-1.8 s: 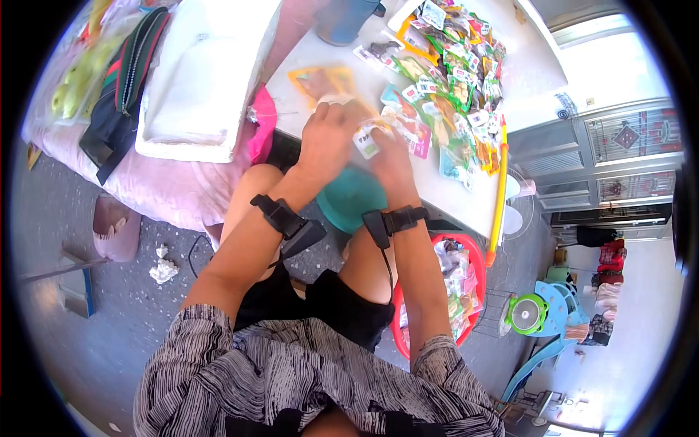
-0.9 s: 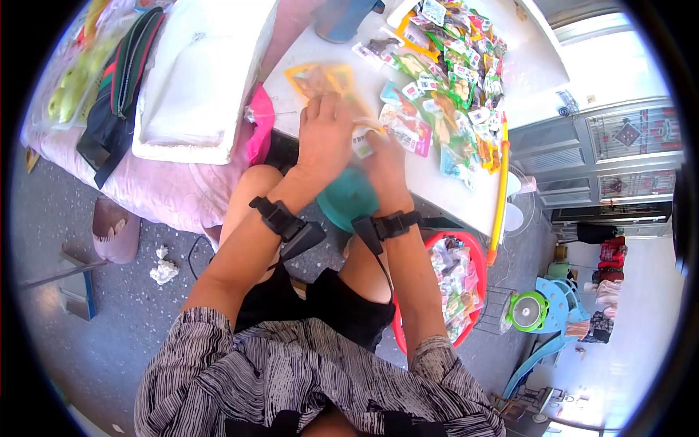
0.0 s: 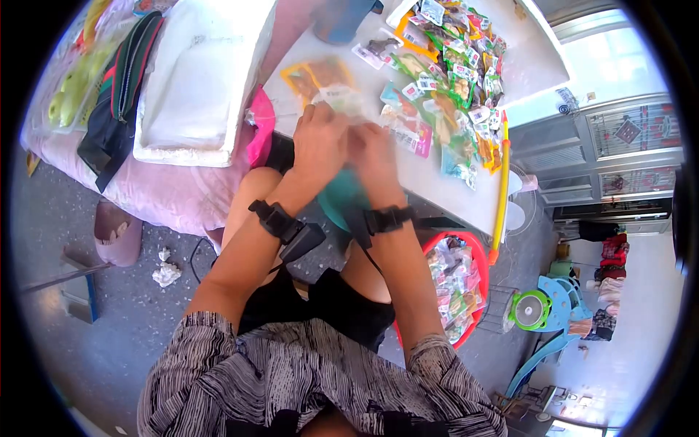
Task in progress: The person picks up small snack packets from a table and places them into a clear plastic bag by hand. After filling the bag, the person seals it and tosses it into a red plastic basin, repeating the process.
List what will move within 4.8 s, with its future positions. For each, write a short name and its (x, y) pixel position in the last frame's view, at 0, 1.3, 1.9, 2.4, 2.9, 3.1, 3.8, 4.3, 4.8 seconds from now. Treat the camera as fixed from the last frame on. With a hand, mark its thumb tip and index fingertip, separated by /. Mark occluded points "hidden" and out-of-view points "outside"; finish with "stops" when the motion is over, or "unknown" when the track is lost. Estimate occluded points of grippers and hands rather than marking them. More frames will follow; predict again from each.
clear plastic bag with yellow snack packets: (325, 90) (417, 191) (432, 318) (470, 277) hidden hidden hidden hidden hidden
clear plastic bag: hidden hidden hidden hidden hidden hidden hidden (352, 88) (359, 106)
left hand: (341, 127)/(343, 122) (408, 186)/(422, 171) (342, 183)/(345, 175) (338, 187)/(340, 179) (331, 183)/(332, 172) (258, 134)/(261, 121) (184, 101)/(180, 103) (360, 126)/(349, 126) (370, 154)/(363, 142)
right hand: (355, 125)/(351, 128) (461, 210)/(448, 204) (442, 318)/(440, 316) (452, 305)/(452, 308) (456, 283)/(449, 279) (473, 271)/(467, 261) (445, 239)/(431, 224) (405, 139)/(386, 140) (386, 130)/(381, 139)

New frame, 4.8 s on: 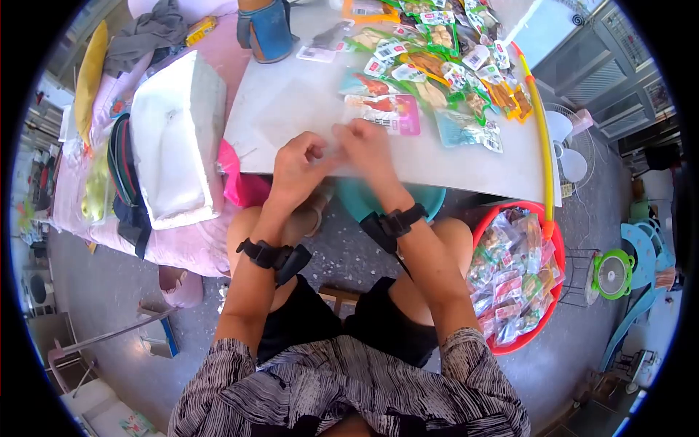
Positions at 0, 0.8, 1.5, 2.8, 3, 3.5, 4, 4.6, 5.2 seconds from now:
clear plastic bag: (297, 118) (309, 115) (296, 115) (289, 120) (289, 119) (299, 120) (308, 117) (312, 121) (320, 121)
light blue and white snack packet: (467, 131) (467, 131) (461, 131) (364, 185) (361, 186) (348, 180) (341, 157) (341, 158) (330, 134)
left hand: (334, 160)/(322, 151) (321, 150)/(319, 146) (314, 151)/(313, 137) (310, 149)/(315, 138) (310, 150)/(318, 137) (314, 155)/(325, 134) (328, 157)/(333, 126) (326, 157)/(333, 127) (326, 161)/(334, 140)
right hand: (337, 128)/(339, 140) (348, 140)/(355, 147) (461, 150)/(474, 130) (384, 191)/(381, 196) (380, 189)/(378, 194) (353, 174)/(352, 176) (359, 136)/(374, 146) (368, 168)/(378, 187) (359, 150)/(356, 153)

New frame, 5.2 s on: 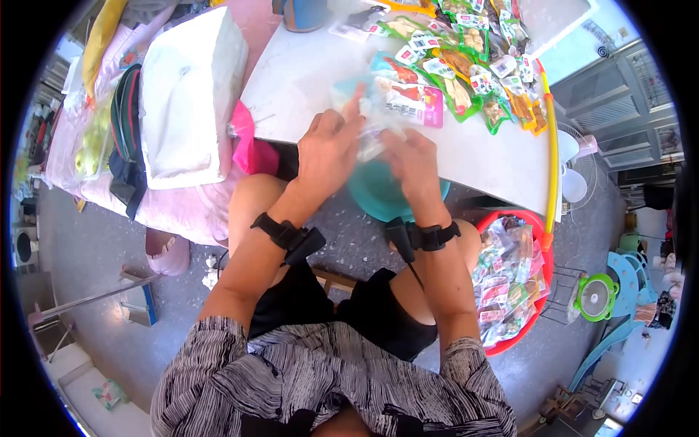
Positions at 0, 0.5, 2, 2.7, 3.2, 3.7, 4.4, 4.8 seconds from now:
clear plastic bag: (352, 96) (351, 85) (328, 77) (330, 83) (327, 81) (324, 81) (306, 82) (307, 80)
light blue and white snack packet: (358, 111) (347, 85) (331, 77) (335, 80) (329, 78) (319, 70) (311, 63) (310, 58)
light blue and white snack packet: (398, 71) (398, 71) (427, 106) (455, 121) (400, 142) (364, 115) (298, 91) (299, 90)
pink and white snack packet: (411, 103) (411, 103) (413, 124) (410, 118) stops
left hand: (351, 137)/(364, 117) (351, 135)/(362, 116) (340, 121)/(338, 108) (331, 128)/(327, 120) (333, 119)/(334, 112) (336, 122)/(338, 117) (329, 131)/(334, 117) (327, 125)/(332, 118)
right hand: (386, 132)/(382, 135) (381, 125)/(378, 105) (470, 123)/(460, 119) (480, 142)/(479, 133) (434, 140)/(425, 130) (384, 124)/(386, 105) (336, 118)/(335, 129) (342, 116)/(335, 122)

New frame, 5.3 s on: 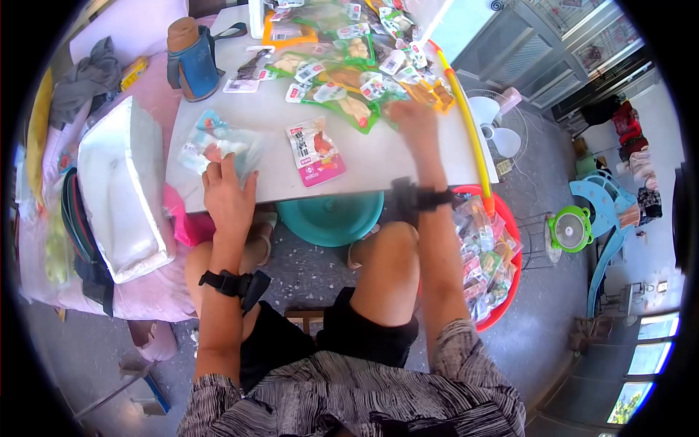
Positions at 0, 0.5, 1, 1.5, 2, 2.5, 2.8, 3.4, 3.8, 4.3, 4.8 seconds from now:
clear plastic bag: (222, 146) (223, 142) (213, 148) (211, 154) (208, 154) (209, 153) (206, 151) (206, 158) (211, 158) (201, 160) (215, 159)
light blue and white snack packet: (215, 157) (214, 153) (207, 158) (205, 161) (200, 162) (193, 161) (189, 161) (183, 171) (187, 171) (178, 177) hidden
light blue and white snack packet: hidden hidden (405, 78) (336, 152) (354, 146) (295, 195) (278, 183) (226, 161) (216, 155) (202, 153) (222, 149)
left hand: (248, 176)/(233, 155) (239, 181)/(231, 161) (235, 177)/(229, 164) (237, 177)/(231, 172) (235, 179)/(232, 176) (228, 172)/(224, 169) (225, 171)/(220, 166) (230, 185)/(226, 174) (231, 185)/(228, 175) (239, 189)/(227, 179) (229, 182)/(228, 162)
right hand: (394, 110)/(390, 109) (417, 96)/(416, 95) (432, 77)/(431, 82) (349, 168)/(372, 162) (360, 165)/(370, 152) (325, 192)/(317, 181) (299, 178)/(292, 171) (252, 159)/(247, 154) (250, 169)/(245, 166) (277, 133)/(275, 138) (254, 139)/(258, 145)

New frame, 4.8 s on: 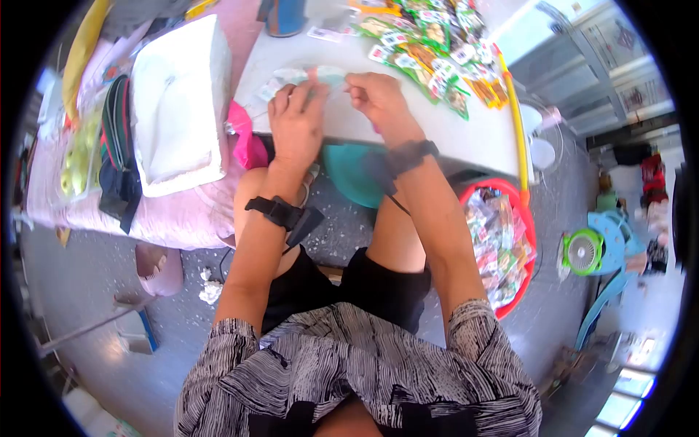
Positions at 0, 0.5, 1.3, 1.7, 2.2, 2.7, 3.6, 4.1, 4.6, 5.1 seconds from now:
clear plastic bag: (306, 84) (339, 153) (443, 300) (546, 245) hidden hidden (508, 237) stops
pink and white snack packet: (389, 105) (389, 105) (389, 105) (389, 105) (389, 105) (389, 105) (389, 105) (389, 105) (389, 105) (432, 120)
clear plastic bag: hidden hidden hidden hidden hidden hidden (305, 76) (345, 81) (333, 81) (326, 80)
left hand: (317, 107)/(324, 87) (319, 136)/(337, 122) (465, 293)/(475, 281) (363, 236)/(374, 216) (278, 212)/(274, 195) (169, 151)/(167, 135) (314, 104)/(309, 102) (365, 128)/(348, 115) (348, 114)/(348, 116) (337, 109)/(334, 108)
right hand: (348, 77)/(350, 83) (420, 147)/(452, 122) (486, 311)/(486, 305) (546, 263)/(546, 257) (478, 243)/(477, 239) (490, 233)/(468, 222) (354, 104)/(341, 111) (361, 100)/(367, 114) (353, 91)/(365, 107) (410, 111)/(409, 108)

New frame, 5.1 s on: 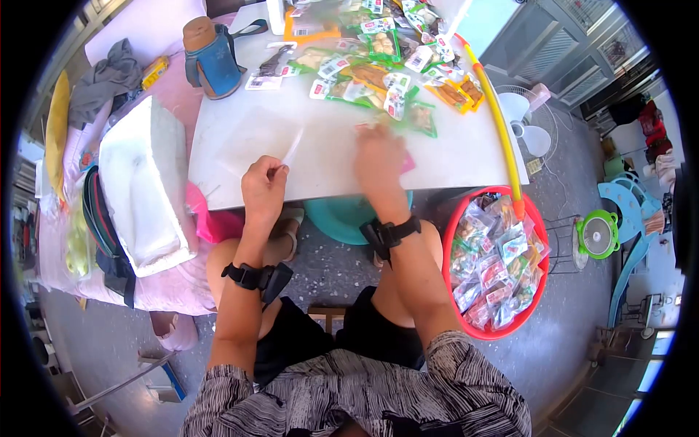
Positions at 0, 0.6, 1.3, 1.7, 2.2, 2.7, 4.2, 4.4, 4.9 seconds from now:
pink and white snack packet: (391, 151) (443, 150) stops
green snack packet: (377, 101) (377, 101) (377, 101) (377, 101) (406, 118) (410, 111) (371, 137) (369, 137) (310, 186)
left hand: (282, 169)/(279, 169) (291, 170)/(284, 171) (277, 176)/(278, 172) (267, 171)/(273, 161) (279, 171)/(283, 163) (278, 166)/(279, 156) (266, 161)/(267, 149) (270, 163)/(270, 151) (272, 166)/(273, 156)
right hand: (362, 149)/(361, 145) (295, 158)/(304, 166) (310, 141)/(317, 143) (321, 149)/(329, 141) (413, 142)/(413, 135) (391, 123)/(397, 118) (369, 148)/(394, 135) (372, 148)/(393, 138) (320, 179)/(321, 173)

